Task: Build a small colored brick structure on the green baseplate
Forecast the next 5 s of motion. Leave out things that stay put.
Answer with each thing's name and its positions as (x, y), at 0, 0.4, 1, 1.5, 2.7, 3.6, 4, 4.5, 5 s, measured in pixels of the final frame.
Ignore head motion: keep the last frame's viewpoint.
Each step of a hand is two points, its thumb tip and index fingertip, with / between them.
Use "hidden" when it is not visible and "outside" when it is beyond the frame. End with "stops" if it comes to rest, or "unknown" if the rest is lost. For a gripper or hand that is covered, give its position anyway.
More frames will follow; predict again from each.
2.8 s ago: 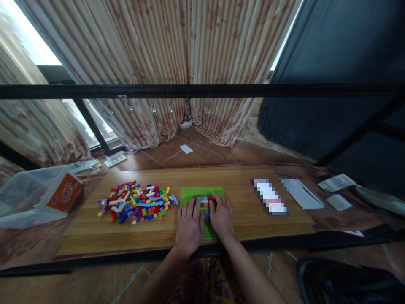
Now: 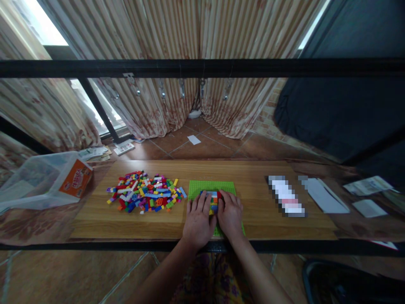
left hand: (213, 215)/(212, 196) (213, 216)/(211, 196) (213, 216)/(212, 196) (213, 216)/(211, 197) (204, 212)/(208, 203) (202, 213)/(203, 199) (204, 214)/(206, 202) (204, 214)/(207, 202) (128, 211)/(126, 202)

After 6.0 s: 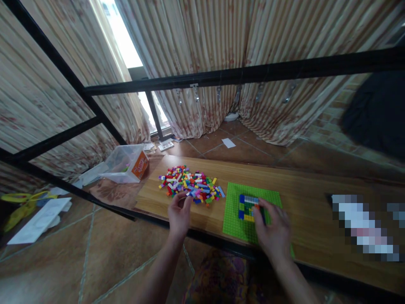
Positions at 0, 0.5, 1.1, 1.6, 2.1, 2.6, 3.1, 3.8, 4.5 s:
long blue brick: (182, 198) (220, 213) (221, 220) (221, 223) (221, 222) (222, 224) (222, 223) (216, 221) (216, 217)
small pink brick: (188, 193) (228, 210) (228, 218) (227, 220) (229, 219) (230, 220) (227, 219) (221, 216) (219, 216)
left hand: (192, 197)/(188, 196) (224, 218)/(216, 208) (233, 225)/(230, 221) (233, 227)/(231, 224) (231, 222)/(233, 224) (234, 224)/(233, 229) (231, 223)/(232, 230) (226, 224)/(225, 220) (220, 220)/(220, 212)
right hand: (253, 210)/(256, 202) (233, 216)/(231, 213) (236, 222)/(234, 222) (237, 224)/(234, 225) (243, 223)/(237, 226) (236, 224)/(233, 231) (239, 223)/(236, 232) (224, 214)/(223, 217) (219, 217)/(220, 218)

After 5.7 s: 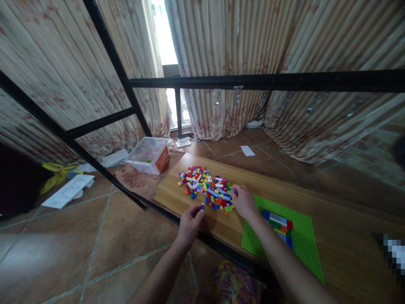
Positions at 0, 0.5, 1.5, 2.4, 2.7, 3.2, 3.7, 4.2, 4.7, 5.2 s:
long blue brick: (202, 208) (205, 209) (248, 232) (256, 236) (259, 247) hidden hidden hidden (264, 222) (307, 259)
small red brick: hidden hidden hidden (213, 190) (249, 231) (249, 236) (231, 222) (214, 219) (224, 220) (242, 220)
small yellow brick: hidden hidden hidden (217, 193) (255, 235) (246, 228) (238, 221) hidden hidden hidden
left hand: (207, 210)/(206, 207) (208, 207)/(207, 207) (189, 168)/(190, 164) (218, 196)/(216, 193) (254, 241)/(250, 225) (255, 247)/(251, 233) (237, 230)/(234, 221) (219, 225)/(217, 217) (229, 226)/(226, 220) (244, 225)/(244, 220)
right hand: (234, 192)/(230, 190) (236, 196)/(230, 193) (247, 237)/(246, 229) (265, 237)/(254, 229) (260, 236)/(254, 235) (254, 236)/(248, 235) (241, 217)/(235, 221) (218, 188)/(215, 189) (258, 221)/(255, 210) (305, 262)/(302, 256)

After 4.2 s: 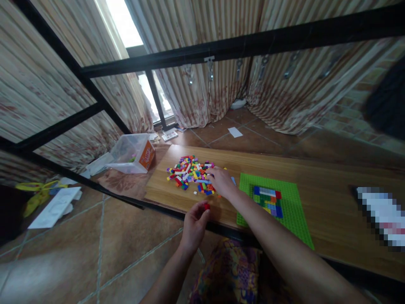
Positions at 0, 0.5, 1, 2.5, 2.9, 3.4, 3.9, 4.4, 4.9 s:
long blue brick: hidden (252, 199) (293, 223) (280, 203) stops
small red brick: (207, 206) (216, 205) (233, 200) (231, 200) (231, 200) (232, 200) (246, 209) (280, 223) (279, 211)
left hand: (212, 210)/(210, 203) (221, 209)/(218, 204) (236, 205)/(236, 200) (233, 204)/(233, 198) (232, 205)/(233, 198) (233, 204)/(234, 199) (248, 213)/(245, 207) (283, 226)/(276, 222) (280, 229)/(277, 210)
right hand: (207, 175)/(204, 177) (246, 199)/(243, 189) (292, 226)/(289, 221) (287, 202)/(284, 201) (282, 195)/(284, 204) (277, 196)/(281, 205) (295, 205)/(287, 206) (285, 232)/(279, 219) (284, 217)/(279, 205)

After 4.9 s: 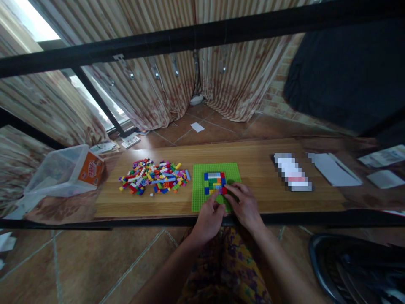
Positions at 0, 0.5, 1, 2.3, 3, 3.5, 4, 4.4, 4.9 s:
left hand: (224, 205)/(223, 190) (227, 207)/(223, 189) (228, 207)/(223, 189) (236, 192)/(226, 173) (234, 190)/(223, 170) (233, 189)/(225, 169) (228, 192)/(223, 176) (223, 193)/(219, 177) (206, 217)/(202, 195)
right hand: (227, 195)/(224, 186) (231, 189)/(230, 185) (224, 184)/(230, 188) (253, 198)/(247, 200) (246, 198)/(242, 199) (247, 201)/(242, 199) (246, 203)/(241, 201) (244, 206)/(240, 201) (238, 196)/(234, 195)

